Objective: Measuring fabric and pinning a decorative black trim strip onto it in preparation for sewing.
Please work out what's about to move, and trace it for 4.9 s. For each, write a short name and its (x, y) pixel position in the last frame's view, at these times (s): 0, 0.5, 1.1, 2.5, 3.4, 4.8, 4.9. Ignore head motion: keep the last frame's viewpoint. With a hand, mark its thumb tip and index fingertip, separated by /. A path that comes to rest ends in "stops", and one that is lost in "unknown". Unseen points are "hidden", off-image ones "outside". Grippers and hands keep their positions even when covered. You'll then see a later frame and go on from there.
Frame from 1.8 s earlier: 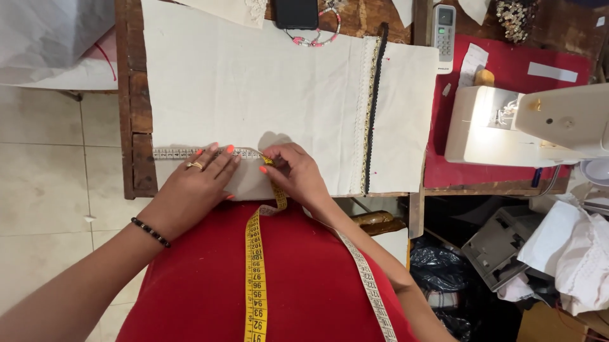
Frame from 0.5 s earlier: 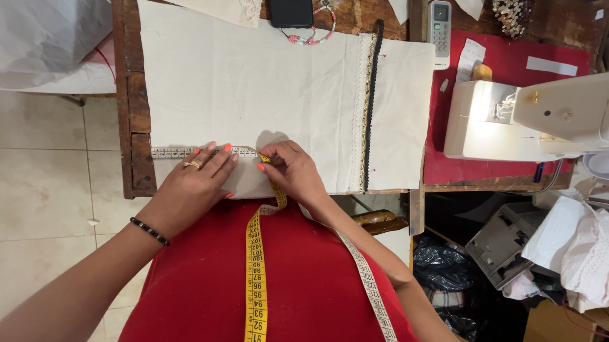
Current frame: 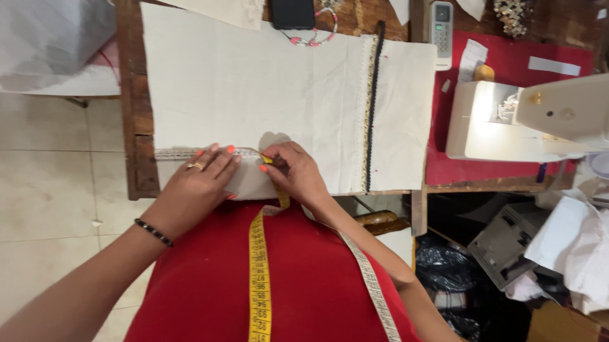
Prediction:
yellow and white measuring tape: (267, 161) (258, 154) (259, 154) (260, 154) (264, 152) (385, 160) (383, 157)
left hand: (231, 195)/(236, 161) (233, 193)/(237, 158) (232, 194)/(237, 159) (230, 188)/(233, 158) (239, 179)/(236, 170) (378, 163)/(373, 159) (376, 159)/(370, 154)
right hand: (262, 168)/(264, 155) (264, 159)/(262, 154) (262, 159)/(264, 152) (265, 157)/(267, 153) (269, 158)/(267, 152) (426, 164)/(448, 153) (427, 164)/(448, 154)

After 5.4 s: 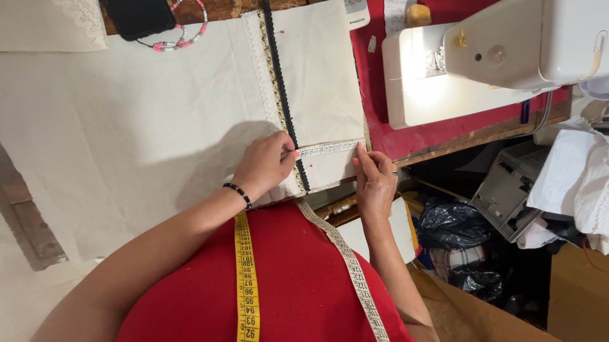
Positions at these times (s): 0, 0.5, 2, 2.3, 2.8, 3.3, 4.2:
yellow and white measuring tape: (306, 152) (305, 145) (114, 180) (120, 177) (126, 173) stops
left hand: (296, 155)/(292, 152) (296, 151)/(296, 142) (108, 233)/(56, 204) (111, 229)/(66, 200) (118, 223)/(75, 194) (123, 224)/(78, 195) (126, 224)/(81, 194)
right hand: (356, 161)/(358, 148) (350, 163)/(351, 159) (134, 171)/(132, 168) (139, 169)/(140, 161) (144, 167)/(145, 160) stops

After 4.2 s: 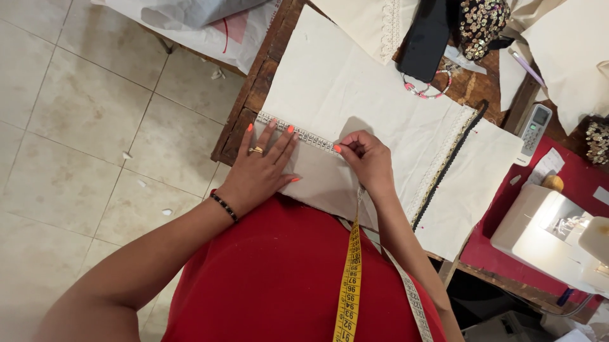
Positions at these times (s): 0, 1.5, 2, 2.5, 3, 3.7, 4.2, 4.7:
yellow and white measuring tape: (330, 146) (331, 147) (331, 145) (361, 162) (362, 158) (347, 155) (342, 153) (340, 153)
lilac marking pen: (526, 66) (526, 66) (526, 66) (526, 66) (469, 90) (365, 132) (369, 143) (365, 143)
left hand: (298, 176)/(297, 137) (307, 188)/(319, 147) (309, 187)/(323, 149) stops
right hand: (338, 147)/(343, 144) (339, 148)/(344, 144) (338, 147)/(344, 143) (383, 133)/(386, 124) (535, 59)/(534, 55) (347, 133)/(350, 127) (346, 136)/(343, 138) (343, 135)/(342, 137)

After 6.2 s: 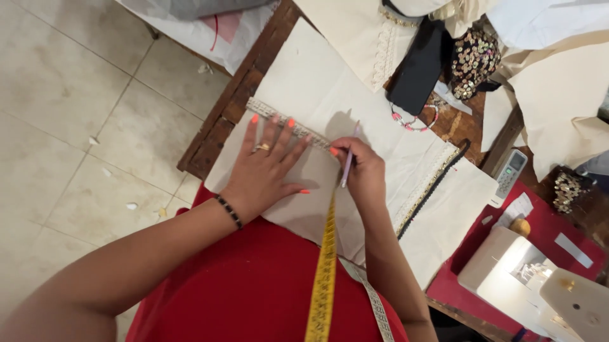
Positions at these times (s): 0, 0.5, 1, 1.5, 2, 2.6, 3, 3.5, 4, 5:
yellow and white measuring tape: (328, 149) (359, 122) (362, 146) (339, 142) (343, 142) (343, 147) (314, 218) (243, 193) (187, 228) (187, 228)
lilac marking pen: (348, 161) (372, 123) (376, 112) (386, 107) (382, 104) (383, 127) (363, 199) (525, 168) (512, 162) (453, 204)
long wooden ruler: (504, 141) (504, 141) (504, 141) (504, 141) (504, 141) (504, 141) (504, 141) (511, 142) (491, 150) (405, 162)
left hand: (305, 190)/(310, 138) (330, 149)/(327, 97) (333, 149)/(336, 102) (325, 151)/(340, 107) (329, 155)/(340, 107) (327, 151)/(340, 104) (304, 145)/(304, 134) (166, 177)/(166, 168) (297, 198)/(318, 187) (404, 274)/(438, 224)
right hand: (330, 150)/(332, 146) (359, 109)/(363, 102) (358, 108)/(363, 97) (359, 97)/(359, 91) (358, 95)/(357, 100) (369, 107)/(372, 102) (339, 182)/(340, 170) (505, 155)/(527, 149) (484, 155)/(517, 151) unknown

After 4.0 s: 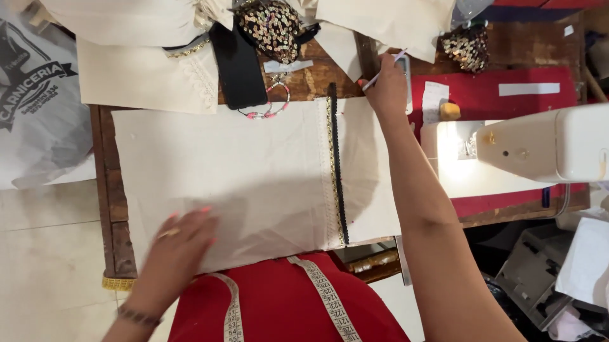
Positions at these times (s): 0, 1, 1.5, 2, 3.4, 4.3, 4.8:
lilac marking pen: (383, 72) (293, 166) (190, 274) outside (211, 334) stops
long wooden ruler: (371, 71) (265, 152) (163, 231) (219, 244) (197, 218) stops
left hand: (206, 244)/(215, 224) (325, 243)/(322, 182) (98, 244)/(114, 242) (161, 215)/(172, 207) (178, 137)/(182, 104) (181, 159)/(181, 105) (180, 164)/(181, 104)

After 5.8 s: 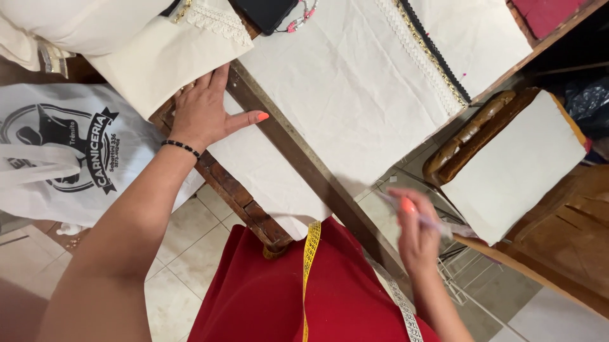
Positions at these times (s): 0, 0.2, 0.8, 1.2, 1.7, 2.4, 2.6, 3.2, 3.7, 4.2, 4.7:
lilac marking pen: (419, 216) (338, 126) (260, 68) (260, 66) (269, 78) (287, 103) (290, 106) (291, 106) (305, 124) (351, 179) (446, 232)
long wooden ruler: (312, 171) (310, 165) (304, 165) (304, 166) (313, 170) (321, 177) (321, 178) (322, 177) (323, 177) (323, 175) (314, 179)
right hand: (407, 202)/(392, 192) (325, 122)/(321, 117) (264, 71)/(262, 63) (262, 71)/(261, 62) (276, 87)/(270, 77) (299, 114)/(288, 100) (301, 117)/(293, 105) (304, 115)/(295, 104) (321, 138)/(312, 126) (373, 200)/(363, 184) (439, 235)/(430, 239)

